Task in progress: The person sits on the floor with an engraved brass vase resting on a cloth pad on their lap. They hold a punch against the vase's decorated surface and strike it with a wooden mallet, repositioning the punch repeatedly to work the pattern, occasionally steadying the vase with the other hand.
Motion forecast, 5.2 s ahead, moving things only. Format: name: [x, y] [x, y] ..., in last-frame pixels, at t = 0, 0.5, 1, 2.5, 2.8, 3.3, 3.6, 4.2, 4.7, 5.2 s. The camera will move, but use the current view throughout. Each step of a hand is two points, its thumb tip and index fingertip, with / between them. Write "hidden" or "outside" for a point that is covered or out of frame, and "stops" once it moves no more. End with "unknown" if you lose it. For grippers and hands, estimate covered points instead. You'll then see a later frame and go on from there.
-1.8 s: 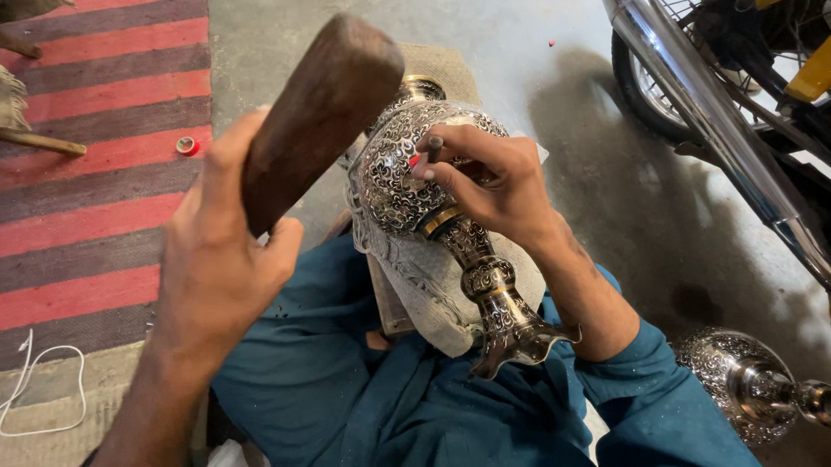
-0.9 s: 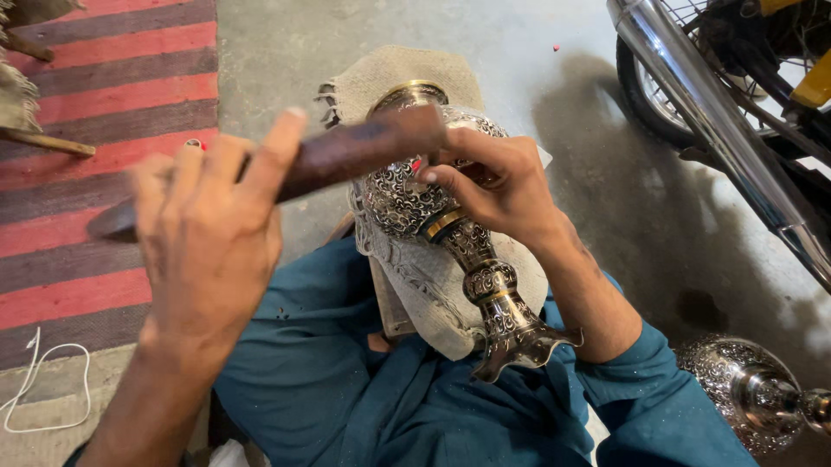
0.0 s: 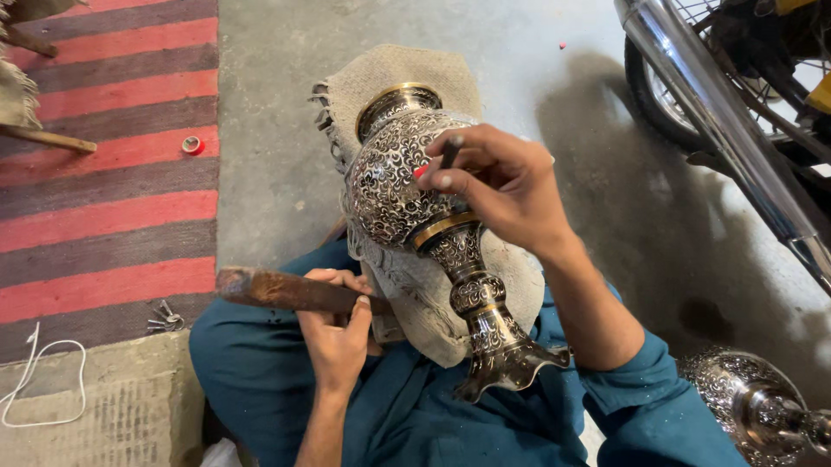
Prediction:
dark wooden mallet stick: [305, 293] [296, 260] [292, 167] [252, 125] [243, 125] [243, 125] [266, 117] [281, 123] [268, 141] [286, 145]
small metal punch: [447, 158] [454, 166] [455, 160] [455, 160] [453, 162] [453, 161] [451, 165] [451, 165] [452, 167] [465, 151]
left hand: [366, 299]/[334, 274] [330, 284]/[305, 262] [277, 227]/[274, 110] [274, 133]/[327, 44] [262, 139]/[317, 42] [257, 122]/[320, 50] [247, 112]/[303, 63] [259, 120]/[318, 71] [283, 145]/[320, 58] [273, 204]/[260, 106]
right hand: [442, 176]/[435, 151] [443, 175]/[444, 150] [444, 173]/[450, 143] [443, 171]/[455, 138] [439, 176]/[442, 146] [441, 174]/[445, 139] [441, 176]/[442, 146] [441, 175]/[441, 148] [446, 174]/[442, 149] [453, 167]/[454, 142]

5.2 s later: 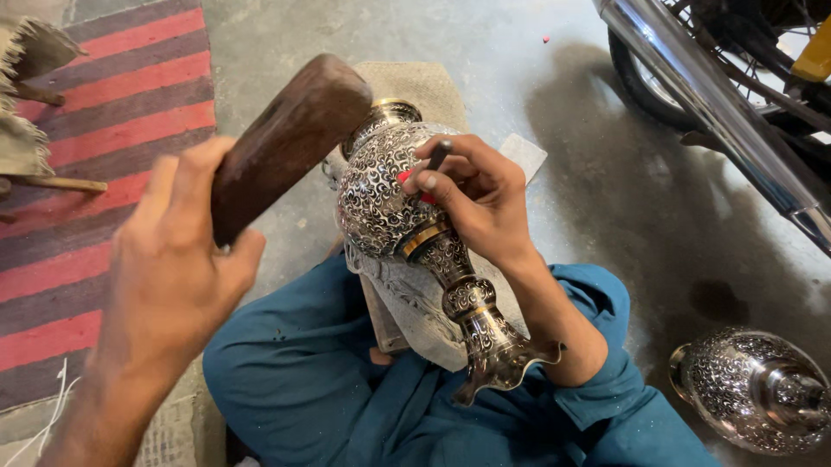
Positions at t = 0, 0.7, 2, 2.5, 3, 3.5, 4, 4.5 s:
dark wooden mallet stick: [257, 175] [206, 170] [257, 172] [246, 134] [205, 139] [199, 135] [196, 129] [196, 125]
small metal punch: [434, 161] [421, 169] [419, 155] [420, 154] [416, 157] stops
left hand: [251, 231]/[227, 143] [214, 193]/[243, 97] [258, 228]/[238, 120] [246, 184]/[256, 59] [226, 148]/[255, 69] [221, 146]/[248, 58] [211, 149]/[235, 63] [218, 145]/[229, 52]
right hand: [424, 178]/[422, 154] [408, 182]/[411, 148] [405, 172]/[409, 144] [404, 170]/[408, 145] [404, 171]/[406, 143] stops

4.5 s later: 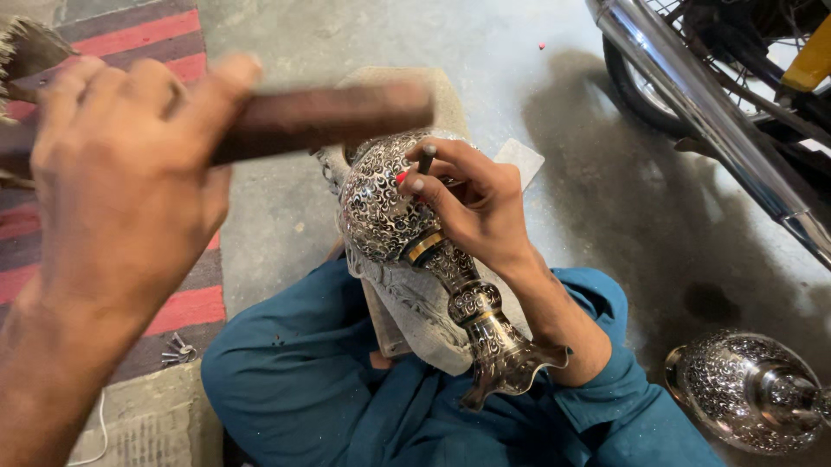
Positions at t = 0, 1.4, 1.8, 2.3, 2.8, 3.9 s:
dark wooden mallet stick: [214, 130] [216, 144] [257, 192] [315, 296] [235, 209] [242, 148]
small metal punch: [423, 163] [427, 164] [476, 139] [404, 149] [405, 155] [404, 160]
left hand: [235, 150]/[251, 57] [223, 168]/[256, 67] [246, 235]/[238, 154] [362, 302]/[347, 290] [271, 263]/[230, 213] [239, 206]/[235, 94]
right hand: [415, 180]/[412, 150] [419, 179]/[417, 150] [463, 151]/[460, 127] [397, 172]/[390, 143] [396, 174]/[396, 149] [391, 181]/[391, 149]

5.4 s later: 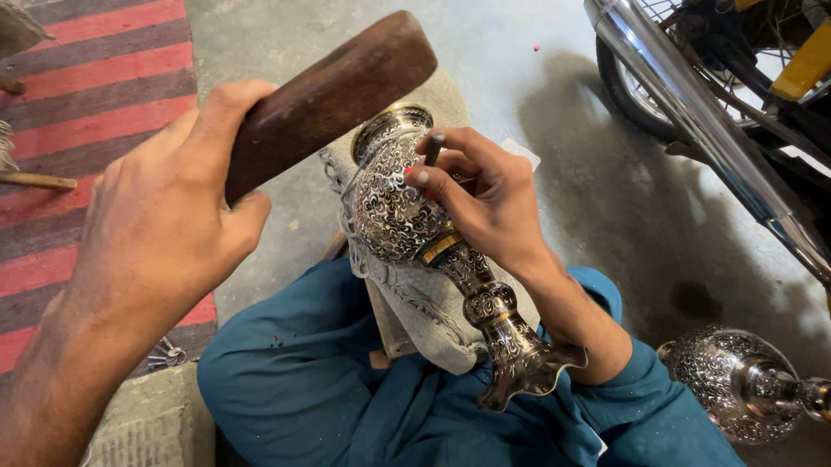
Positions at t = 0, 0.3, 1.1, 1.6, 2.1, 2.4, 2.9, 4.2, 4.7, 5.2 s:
dark wooden mallet stick: [266, 145] [253, 145] [220, 133] [225, 136] [251, 139] [262, 146] [258, 141] [249, 148] [311, 312] [374, 373]
small metal punch: [431, 154] [431, 158] [430, 154] [429, 155] [429, 157] [430, 158] [430, 157] [432, 153] [573, 153] [588, 275]
left hand: [253, 192]/[255, 89] [267, 187]/[289, 74] [232, 148]/[279, 53] [225, 154]/[265, 69] [254, 183]/[259, 93] [263, 191]/[268, 88] [247, 172]/[277, 87] [240, 152]/[288, 72] [328, 339]/[290, 297] [509, 429]/[495, 369]
right hand: [417, 174]/[420, 145] [418, 175]/[419, 143] [417, 176]/[417, 144] [418, 177]/[415, 145] [423, 177]/[416, 146] [424, 176]/[417, 146] [424, 175]/[417, 143] [428, 171]/[418, 143] [563, 162]/[561, 145] [577, 287]/[570, 264]

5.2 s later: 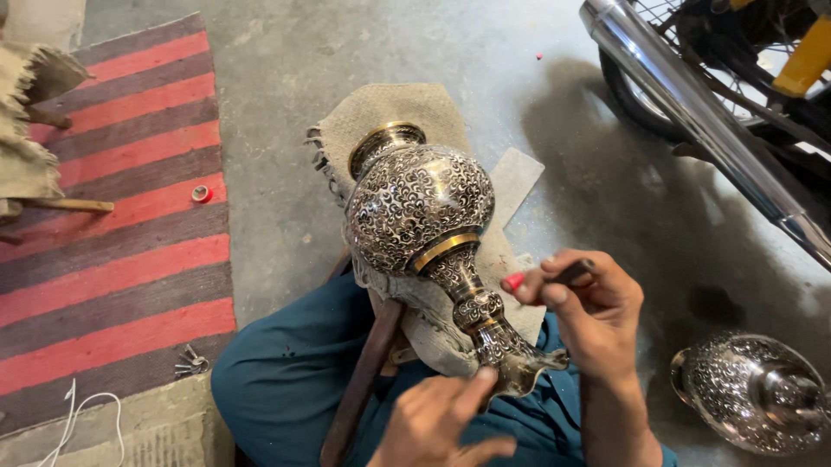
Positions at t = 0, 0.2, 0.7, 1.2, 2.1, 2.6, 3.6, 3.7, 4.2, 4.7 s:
dark wooden mallet stick: [361, 379] [361, 379] [361, 379] [343, 349] [268, 146] [272, 131] [275, 133] [286, 116] [281, 148] [285, 140]
small metal punch: [561, 278] [552, 272] [511, 214] [426, 152] [425, 157] [427, 156] stops
left hand: [495, 431]/[476, 372] [490, 383]/[502, 355] [447, 413]/[424, 355] [368, 367]/[351, 350] [268, 190]/[279, 98] [275, 167]/[293, 75] [280, 174]/[284, 73] [284, 186]/[297, 86] [279, 177]/[296, 87] [281, 175]/[298, 84]
right hand: [550, 290]/[544, 268] [544, 284]/[543, 261] [503, 229]/[500, 200] [420, 170]/[410, 145] [422, 174]/[417, 147] [423, 175]/[418, 149] [428, 176]/[421, 149] stops

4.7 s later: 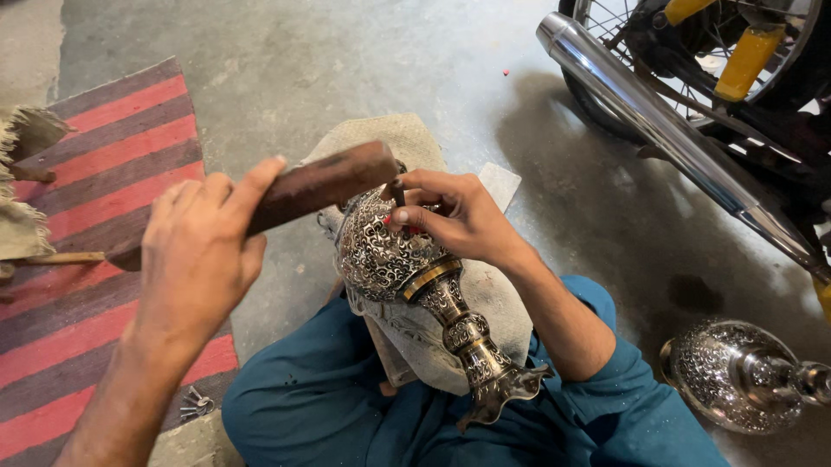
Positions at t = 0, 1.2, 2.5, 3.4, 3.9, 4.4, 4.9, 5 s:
dark wooden mallet stick: [260, 205] [185, 269] [294, 219] [287, 213] [276, 200] [288, 267] [286, 275] [259, 265]
small metal punch: [399, 197] [410, 193] [408, 203] [407, 203] [409, 203] [396, 216] stops
left hand: [260, 233]/[267, 154] [287, 266]/[236, 239] [292, 253]/[298, 164] [286, 246]/[282, 157] [286, 249]/[293, 168] [319, 307]/[291, 273] [311, 308]/[267, 260] [309, 298]/[261, 254]
right hand: [399, 216]/[387, 193] [410, 210]/[396, 191] [409, 219]/[394, 191] [408, 219]/[392, 201] [411, 219]/[391, 194] [404, 234]/[378, 209] [407, 240]/[382, 219] [407, 241]/[382, 220]

